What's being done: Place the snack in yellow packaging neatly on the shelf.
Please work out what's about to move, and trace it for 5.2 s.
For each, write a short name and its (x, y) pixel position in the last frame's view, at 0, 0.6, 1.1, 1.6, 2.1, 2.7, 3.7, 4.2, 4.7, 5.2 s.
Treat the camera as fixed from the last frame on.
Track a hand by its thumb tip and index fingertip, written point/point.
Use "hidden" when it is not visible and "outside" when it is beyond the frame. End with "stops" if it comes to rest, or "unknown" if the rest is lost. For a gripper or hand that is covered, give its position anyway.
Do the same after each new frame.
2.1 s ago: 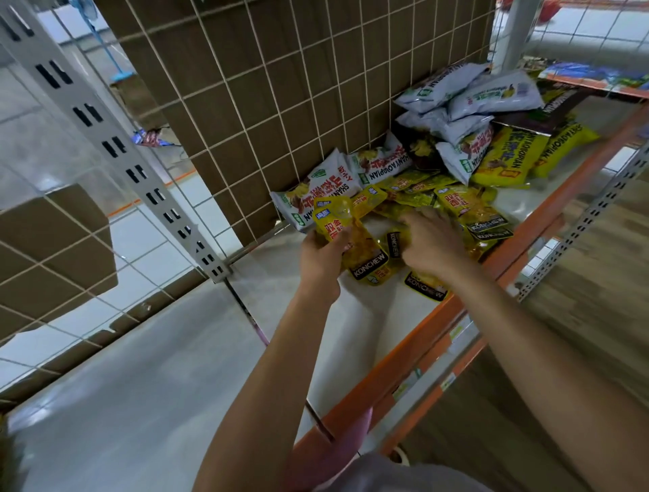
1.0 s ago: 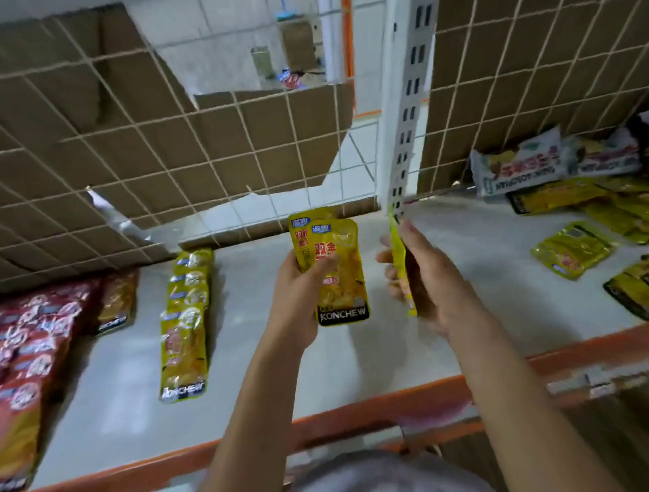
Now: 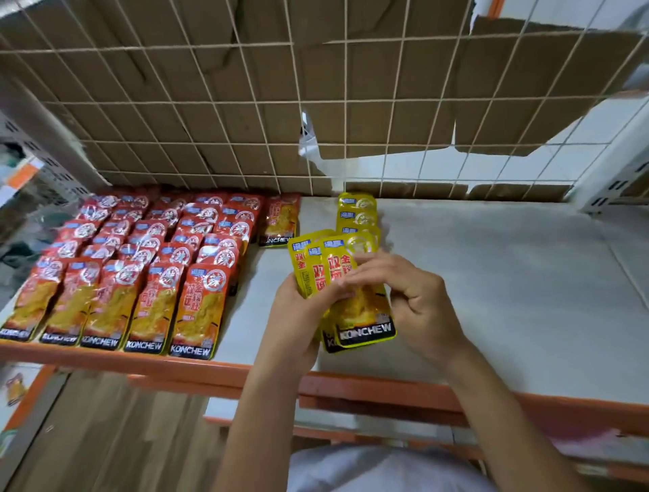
yellow snack packet: (358, 292) (366, 306) (357, 306) (356, 287) (354, 266) hidden hidden hidden hidden hidden
yellow snack packet: (318, 279) (284, 293) (310, 297) (343, 315) (349, 325) stops
yellow snack packet: (300, 259) (240, 266) (271, 268) (292, 282) (304, 277) (419, 206) (395, 223) (402, 222) (395, 217) (395, 217)
left hand: (353, 283)/(344, 267) (280, 281)/(278, 266) (305, 295)/(298, 271) (317, 293)/(313, 278) (305, 275)/(308, 264) (390, 205)/(384, 196) (378, 218)/(366, 203) (389, 222)/(385, 209) (552, 219)/(550, 196) outside
right hand: (391, 294)/(346, 274) (379, 292)/(382, 289) (360, 289)/(374, 290) (362, 296)/(368, 283) (364, 303)/(378, 293) (420, 213)/(425, 202) (407, 217)/(410, 198) (429, 207)/(430, 198) outside outside

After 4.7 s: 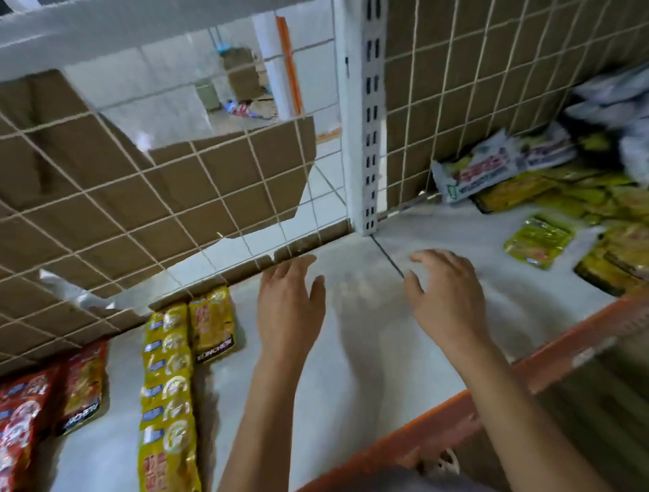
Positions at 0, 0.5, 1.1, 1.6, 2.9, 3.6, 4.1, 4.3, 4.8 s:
yellow snack packet: hidden hidden hidden hidden (442, 248) (284, 342) (233, 359) (226, 349) (220, 336)
yellow snack packet: hidden hidden hidden (605, 167) (406, 257) (238, 355) (150, 407) (147, 407) (145, 401)
left hand: (317, 276)/(310, 255) (526, 240)/(514, 207) (535, 208)/(524, 181) (641, 178)/(589, 180) (437, 262)/(441, 253) (274, 349)/(268, 331) (145, 386)/(152, 378) (127, 396)/(141, 374) (132, 384)/(134, 373)
right hand: (411, 272)/(412, 255) (601, 232)/(627, 218) (637, 216)/(643, 184) (603, 212)/(606, 182) (448, 279)/(455, 222) (282, 346)/(284, 313) (235, 354)/(232, 358) (225, 344)/(223, 344) (221, 328)/(229, 322)

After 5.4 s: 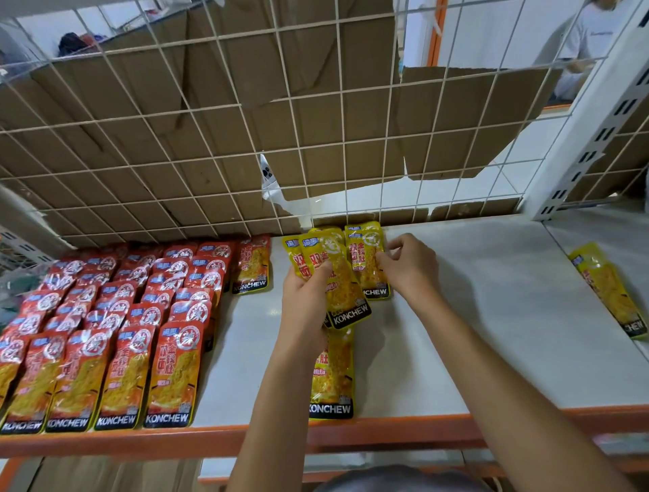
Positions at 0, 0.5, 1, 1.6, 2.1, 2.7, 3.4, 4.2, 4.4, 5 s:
yellow snack packet: (369, 264) (367, 250) (366, 235) (366, 235) (366, 235) hidden hidden hidden hidden hidden
yellow snack packet: (336, 279) (376, 261) (375, 272) (369, 246) (369, 246) hidden hidden hidden hidden hidden
yellow snack packet: (296, 256) (316, 270) (342, 272) (372, 296) (364, 291) stops
yellow snack packet: (608, 290) (608, 290) (608, 290) (608, 290) (608, 290) (608, 290) outside outside outside (622, 288)
left hand: (331, 258)/(331, 252) (310, 242)/(320, 247) (324, 246)/(334, 251) (343, 257)/(340, 248) (443, 267)/(439, 235) (613, 274)/(625, 270) outside outside outside outside/(645, 272)
right hand: (381, 249)/(389, 246) (378, 256)/(384, 250) (377, 263)/(390, 255) (375, 282)/(381, 281) (476, 269)/(481, 261) outside outside outside outside outside

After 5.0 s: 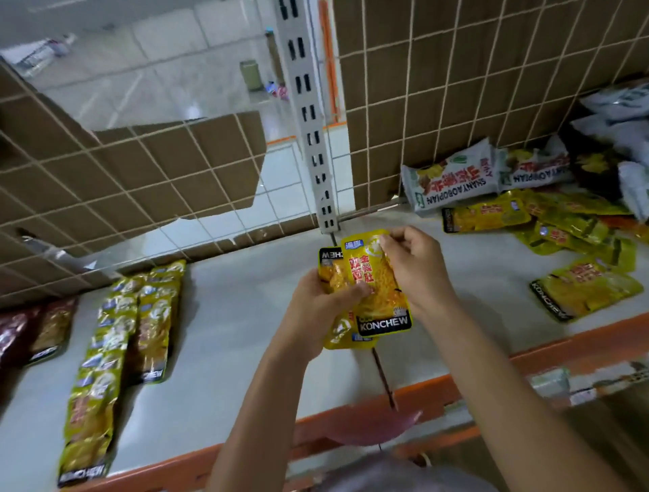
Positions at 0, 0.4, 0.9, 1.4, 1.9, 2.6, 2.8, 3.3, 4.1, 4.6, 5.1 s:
yellow snack packet: (338, 299) (184, 318) (49, 372) (68, 365) (77, 371) (60, 369) (50, 364) (104, 345) (132, 401) (139, 406) (137, 404)
yellow snack packet: hidden hidden hidden (124, 347) (119, 321) (156, 368) (158, 367) (131, 343) (131, 343) (131, 343) hidden
yellow snack packet: (374, 283) (232, 306) (159, 360) (161, 367) (133, 316) (133, 316) (133, 316) hidden hidden hidden hidden
left hand: (366, 291)/(361, 280) (203, 302)/(200, 296) (44, 350)/(43, 351) (66, 343)/(69, 340) (79, 347)/(84, 334) (39, 343)/(48, 348) (33, 345)/(27, 346) (100, 372)/(70, 365) (116, 374)/(105, 358) (129, 370)/(129, 356) (254, 297)/(257, 279)
right hand: (377, 234)/(377, 243) (235, 298)/(231, 291) (159, 351)/(158, 344) (160, 348)/(170, 327) (103, 346)/(98, 344) (150, 364)/(153, 359) (147, 361)/(165, 353) (121, 333)/(116, 328) (135, 363)/(148, 315) (153, 354)/(169, 324) (332, 311)/(342, 292)

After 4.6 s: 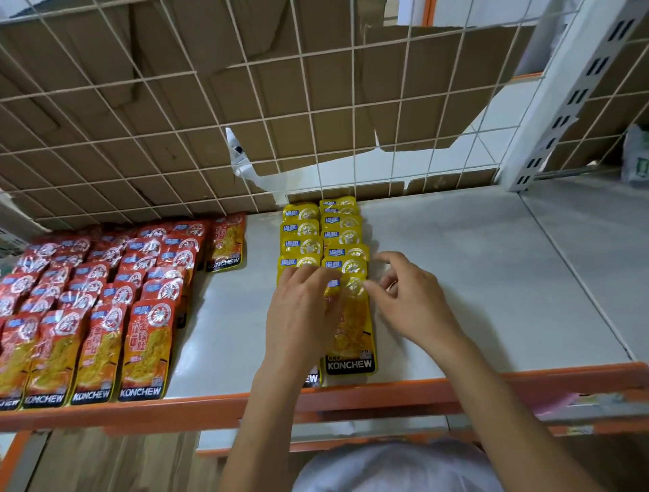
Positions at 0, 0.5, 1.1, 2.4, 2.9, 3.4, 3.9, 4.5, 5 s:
yellow snack packet: hidden hidden hidden hidden outside outside (589, 251) (388, 293) (391, 236)
yellow snack packet: hidden hidden hidden outside outside outside (519, 251) (323, 283) (305, 264)
yellow snack packet: hidden hidden hidden outside outside outside (556, 190) (325, 225) (303, 214)
left hand: (343, 289)/(336, 277) (480, 239)/(485, 219) outside outside outside outside (517, 221)/(520, 223) (330, 248)/(322, 256) (301, 235)/(280, 222)
right hand: (361, 279)/(370, 253) (570, 267)/(581, 249) outside outside outside outside (595, 232)/(598, 237) (400, 276)/(400, 272) (409, 221)/(398, 200)

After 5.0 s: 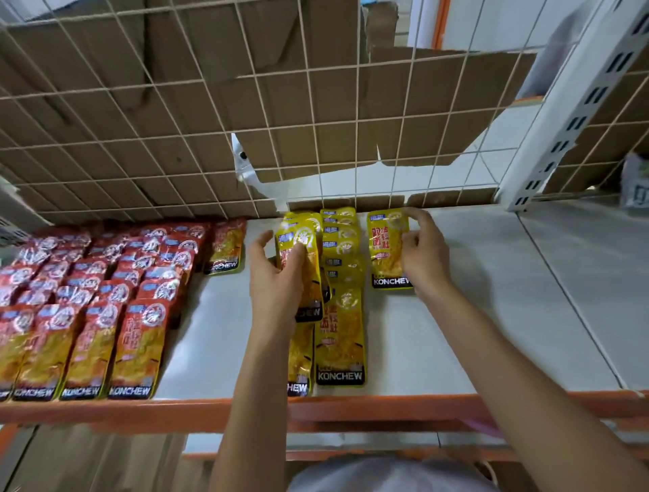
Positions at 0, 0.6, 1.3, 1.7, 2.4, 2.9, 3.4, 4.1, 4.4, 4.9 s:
yellow snack packet: (389, 249) (369, 229) hidden hidden hidden hidden hidden hidden hidden hidden
yellow snack packet: (302, 272) (322, 249) (384, 237) (374, 241) (374, 227) (374, 217) hidden hidden hidden hidden
yellow snack packet: (302, 223) (307, 205) (325, 237) (332, 237) (361, 243) (381, 256) (391, 254) (391, 254) (391, 254) hidden
left hand: (300, 243)/(280, 229) (322, 231)/(295, 215) (324, 218)/(316, 211) (327, 220)/(321, 213) (350, 218)/(344, 217) (339, 234)/(343, 225) (382, 237)/(383, 224) (630, 276)/(632, 259) outside outside
right hand: (407, 235)/(397, 214) (393, 220)/(394, 211) (385, 214)/(396, 211) (381, 220)/(393, 214) (361, 220)/(358, 221) (380, 234)/(393, 226) (448, 242)/(459, 229) outside outside outside

